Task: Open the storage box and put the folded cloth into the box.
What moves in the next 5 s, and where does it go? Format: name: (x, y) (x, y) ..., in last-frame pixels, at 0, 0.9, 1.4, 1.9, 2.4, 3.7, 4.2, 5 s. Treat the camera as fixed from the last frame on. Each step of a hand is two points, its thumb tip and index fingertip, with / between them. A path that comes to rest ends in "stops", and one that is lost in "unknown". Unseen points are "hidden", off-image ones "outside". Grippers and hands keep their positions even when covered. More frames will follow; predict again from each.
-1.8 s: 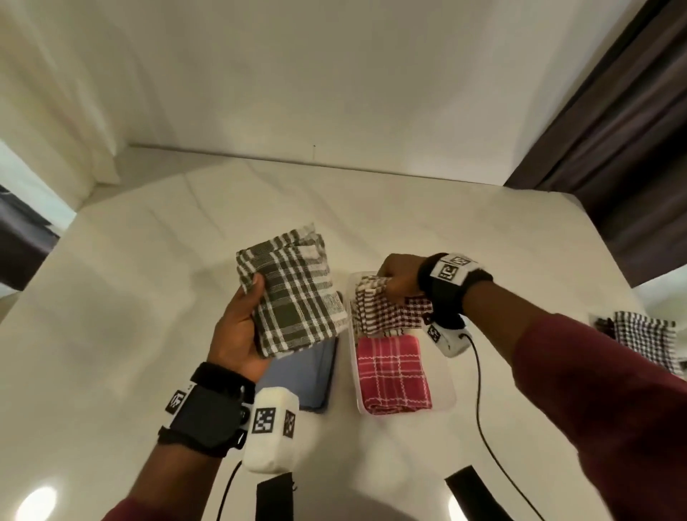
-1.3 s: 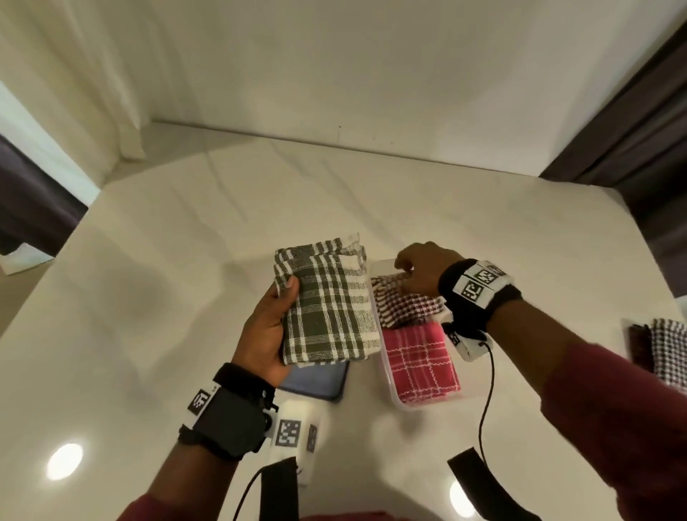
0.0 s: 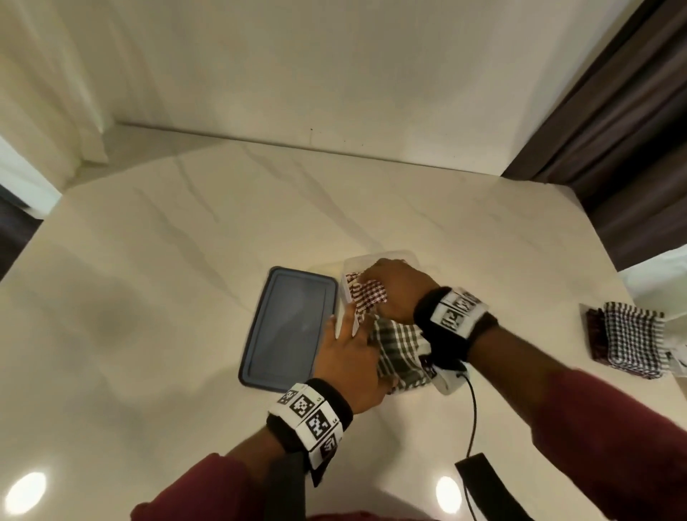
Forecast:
brown and white small-check cloth: (367, 293) (383, 290) (383, 290) (383, 290) (383, 290) (383, 290) hidden hidden
black and white checked cloth: (633, 338) (633, 338) (623, 336) (620, 303) (474, 265) (425, 246) (380, 291) (413, 298)
maroon plaid cloth: (596, 334) (596, 334) (596, 334) (587, 301) (400, 301) (269, 308) (277, 319) (297, 312)
left hand: (397, 377)/(386, 326) (568, 379)/(560, 348) (537, 412)/(545, 348) (605, 287)/(544, 297) (411, 295)/(414, 277) (266, 319)/(273, 288) (282, 347)/(288, 307) (298, 325)/(286, 294)
right hand: (373, 306)/(360, 277) (568, 344)/(570, 340) (630, 332)/(663, 342) (638, 314)/(602, 298) (486, 275)/(438, 266) (432, 238)/(422, 231) (371, 279)/(367, 270) (325, 305)/(315, 271)

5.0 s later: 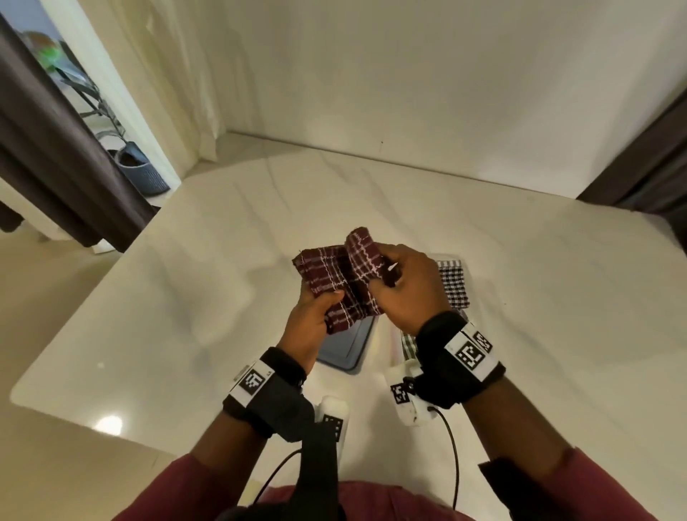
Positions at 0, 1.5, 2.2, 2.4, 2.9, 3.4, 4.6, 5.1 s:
maroon plaid cloth: (343, 279) (431, 340) (460, 350) (460, 350) hidden hidden hidden hidden
blue-grey box lid: (347, 338) (342, 310) (373, 250) (471, 260) (449, 321) (435, 310) (417, 341) (427, 348)
clear plastic storage box: (435, 306) (435, 306) (435, 306) (435, 306) (435, 306) (435, 306) (416, 348) (425, 355)
left hand: (343, 292)/(337, 267) (377, 336)/(353, 314) (391, 300)/(361, 265) (462, 303)/(470, 289) (430, 360)/(409, 360) (413, 348)/(391, 333) (410, 263)/(402, 270) (402, 390)/(381, 350)
right hand: (368, 278)/(363, 251) (429, 345)/(425, 313) (460, 314)/(466, 285) (455, 299)/(473, 248) (450, 343)/(485, 306) (434, 332)/(472, 295) (460, 278)/(460, 296) (456, 420)/(467, 441)

